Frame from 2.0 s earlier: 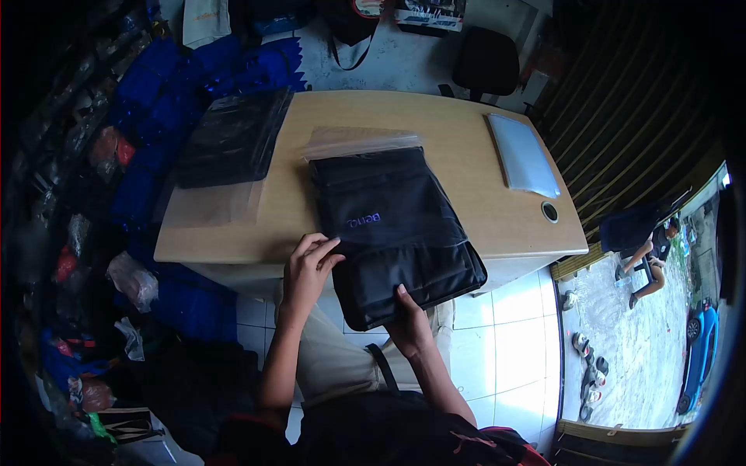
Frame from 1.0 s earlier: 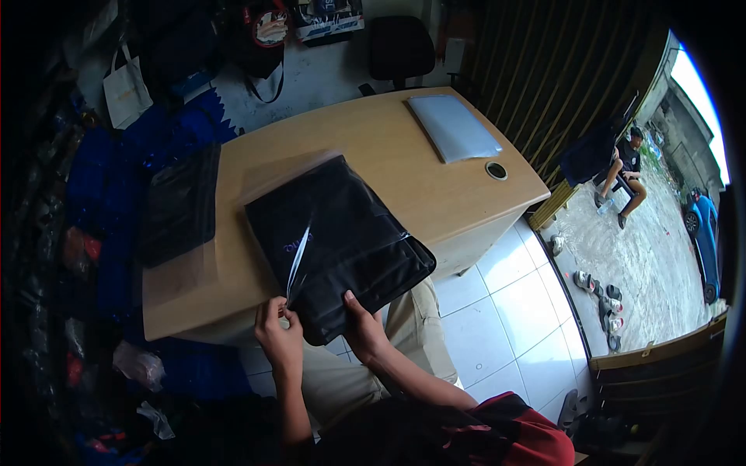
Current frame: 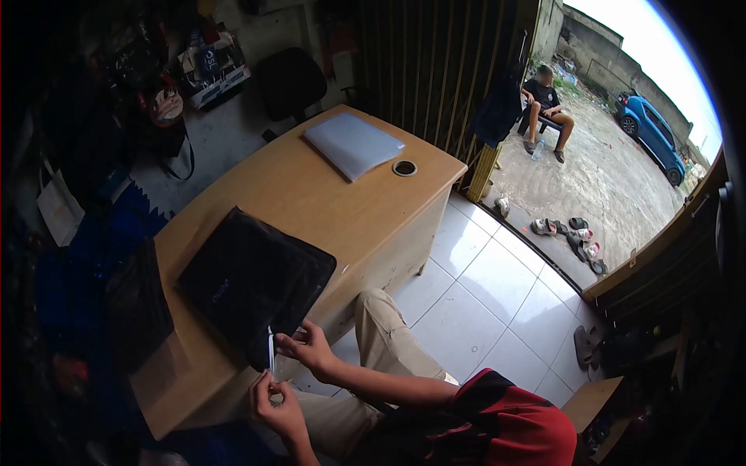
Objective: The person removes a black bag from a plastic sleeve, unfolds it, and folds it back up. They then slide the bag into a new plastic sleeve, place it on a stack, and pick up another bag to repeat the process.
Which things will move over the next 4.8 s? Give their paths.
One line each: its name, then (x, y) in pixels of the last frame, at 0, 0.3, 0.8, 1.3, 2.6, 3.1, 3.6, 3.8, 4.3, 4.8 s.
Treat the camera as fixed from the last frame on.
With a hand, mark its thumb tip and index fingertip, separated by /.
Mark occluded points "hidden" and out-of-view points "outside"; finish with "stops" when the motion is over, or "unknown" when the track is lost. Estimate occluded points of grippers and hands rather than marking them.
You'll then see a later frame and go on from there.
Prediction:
black BenQ bag: (256, 283) (239, 289) (226, 298) (226, 286) (255, 327) (144, 297) (110, 308) (122, 312) stops
clear plastic sleeve: (254, 280) (247, 290) (235, 296) (243, 297) (277, 336) (165, 318) (116, 321) (130, 329) stops
left hand: (273, 384)/(270, 375) (266, 367)/(244, 364) (240, 372)/(226, 371) (244, 394)/(239, 386) (267, 405)/(259, 387) (149, 382)/(141, 363) (104, 354)/(98, 345) (115, 359)/(113, 355) (112, 372)/(106, 364) (118, 362)/(102, 351)
right hand: (278, 335)/(282, 322) (329, 319)/(338, 288) (321, 299)/(323, 292) (343, 314)/(331, 307) (351, 339)/(346, 329) (229, 319)/(225, 309) (141, 320)/(141, 320) (141, 336)/(141, 316) (140, 333)/(150, 306) (160, 335)/(154, 302)

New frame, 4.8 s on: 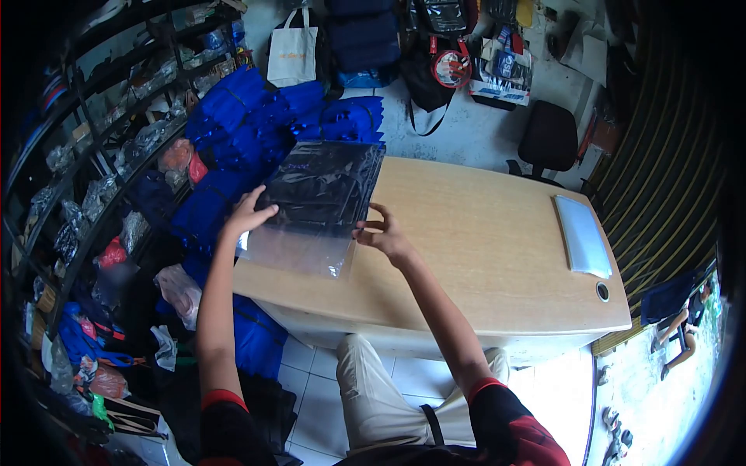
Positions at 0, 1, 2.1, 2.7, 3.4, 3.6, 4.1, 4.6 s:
black BenQ bag: (324, 186) (357, 186) stops
clear plastic sleeve: (315, 205) (370, 203) stops
black BenQ bag: hidden (227, 459) (214, 419) (208, 409) (151, 372) (151, 394) (257, 413) (552, 303)
left hand: (273, 208)/(262, 185) (338, 453)/(331, 451) (244, 416)/(246, 421) (203, 409)/(207, 407) (110, 379)/(112, 376) (86, 395)/(89, 389) unknown
right hand: (356, 236)/(369, 206) outside (402, 325)/(427, 291) (403, 322)/(428, 290) (395, 327)/(426, 295) (396, 329)/(424, 296) (397, 422)/(436, 332) (459, 360)/(458, 315)

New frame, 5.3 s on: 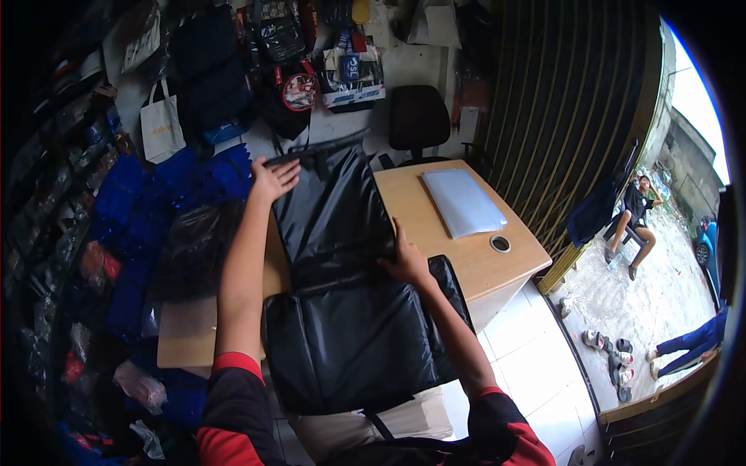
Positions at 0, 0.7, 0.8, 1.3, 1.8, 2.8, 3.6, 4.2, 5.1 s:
black BenQ bag: (350, 291) (344, 299) (341, 297) (343, 297) (335, 265) (332, 277) (360, 284) (356, 291) (366, 300)
left hand: (262, 154)/(291, 161) (270, 323)/(267, 301) (265, 356)/(259, 340) (310, 371)/(322, 346) (281, 313)/(283, 291) (285, 350)/(262, 346) (318, 377)/(315, 340) (297, 343)/(318, 323) (315, 358)/(324, 315)
right hand: (381, 261)/(397, 224) (364, 247)/(363, 234) (361, 243)/(360, 232) (371, 246)/(371, 236) (471, 294)/(485, 280) (400, 342)/(412, 333) (443, 342)/(457, 325) (421, 343)/(406, 309) (419, 330)/(411, 304)

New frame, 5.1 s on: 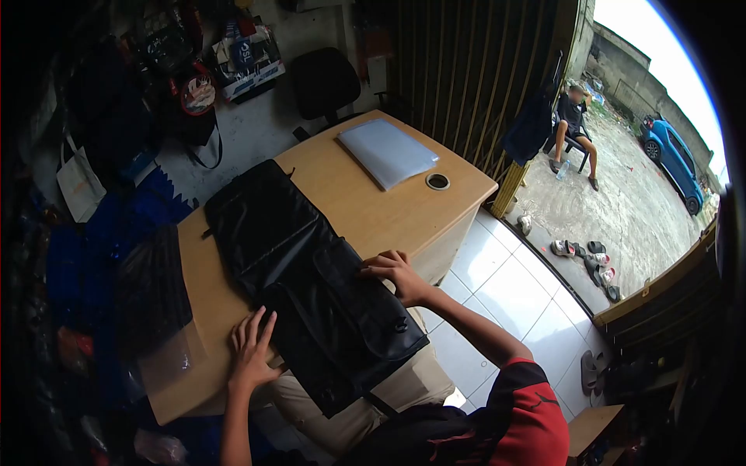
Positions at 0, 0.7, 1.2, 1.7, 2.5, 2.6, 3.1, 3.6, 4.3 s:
black BenQ bag: (312, 285) (284, 276) (278, 278) (278, 275) (301, 278) (305, 279) (335, 278) (295, 262) (302, 266)
left hand: (286, 361)/(276, 315) (249, 332)/(257, 350) (243, 305)/(238, 295) (244, 293)/(223, 282) (285, 312)/(258, 302) (308, 323)/(283, 313) (303, 262)/(306, 229) (262, 259)/(248, 254) (331, 330)/(321, 285)
right hand: (377, 297)/(360, 273) (355, 296)/(356, 274) (305, 242)/(312, 227) (309, 254)/(310, 226) (332, 233)/(334, 207) (359, 232)/(368, 206) (371, 391)/(359, 379) (354, 333)/(352, 300) (371, 314)/(375, 288)

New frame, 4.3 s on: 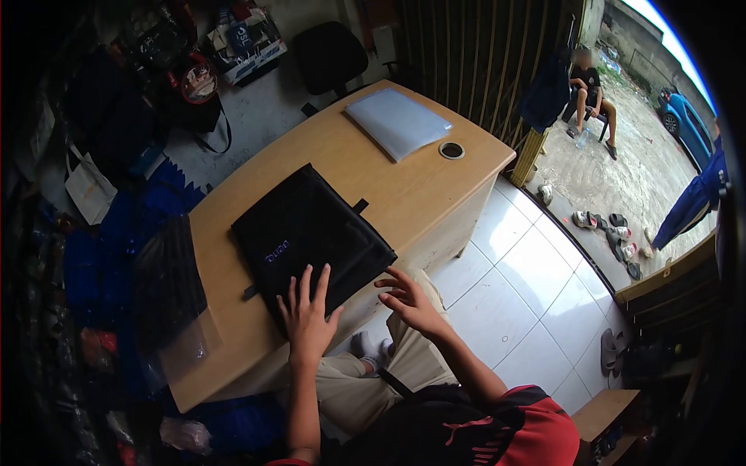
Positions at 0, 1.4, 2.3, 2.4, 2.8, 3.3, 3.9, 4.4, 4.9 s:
black BenQ bag: (310, 247) (269, 227) stops
left hand: (343, 312)/(329, 267) (411, 143)/(409, 139) (422, 134)/(411, 136) (427, 134)/(415, 134) (425, 132)/(416, 133) (419, 130)/(416, 130) (414, 143)/(412, 138) (408, 129)/(408, 127) (407, 135)/(412, 125)
right hand: (383, 294)/(387, 267) (447, 141)/(453, 131) (443, 139)/(447, 130) (442, 138)/(448, 130) (425, 146)/(424, 133) (424, 149)/(423, 133) (437, 143)/(439, 144) (424, 152)/(418, 142) (424, 155)/(420, 135)

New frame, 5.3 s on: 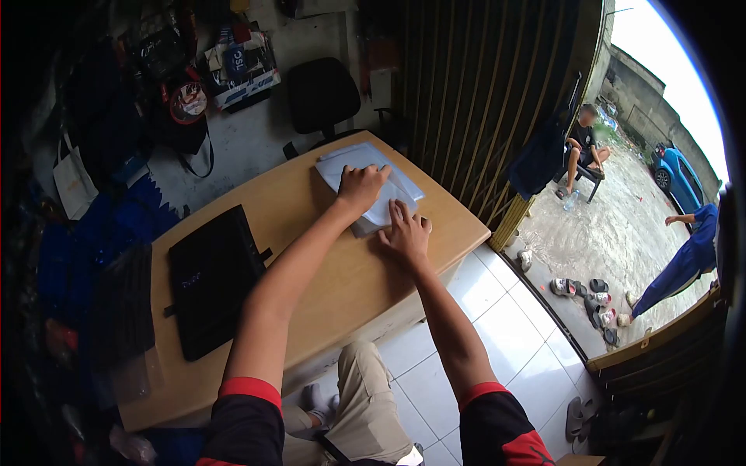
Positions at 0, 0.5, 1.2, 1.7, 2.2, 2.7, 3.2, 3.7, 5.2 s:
black BenQ bag: (214, 281) (214, 281) (214, 281) (214, 281) (214, 281) (214, 281) (214, 281) (214, 281) (261, 322)
clear plastic sleeve: (371, 184) (373, 179) (298, 72) (239, 338) (257, 406) (251, 356) (204, 319) (229, 306) (237, 280)
left hand: (382, 179)/(380, 174) (372, 143)/(373, 140) (234, 12)/(232, 7) (195, 332)/(194, 342) (188, 367)/(202, 376) (220, 407)/(212, 407) (191, 391)/(203, 380) (235, 391)/(229, 371) (246, 390)/(233, 377)
right hand: (383, 232)/(395, 199) (383, 232)/(396, 201) (382, 233)/(396, 201) (384, 245)/(384, 217) (309, 450)/(314, 408) (285, 300)/(256, 282) (229, 237)/(221, 223) (223, 355)/(226, 325) (252, 293)/(239, 272)

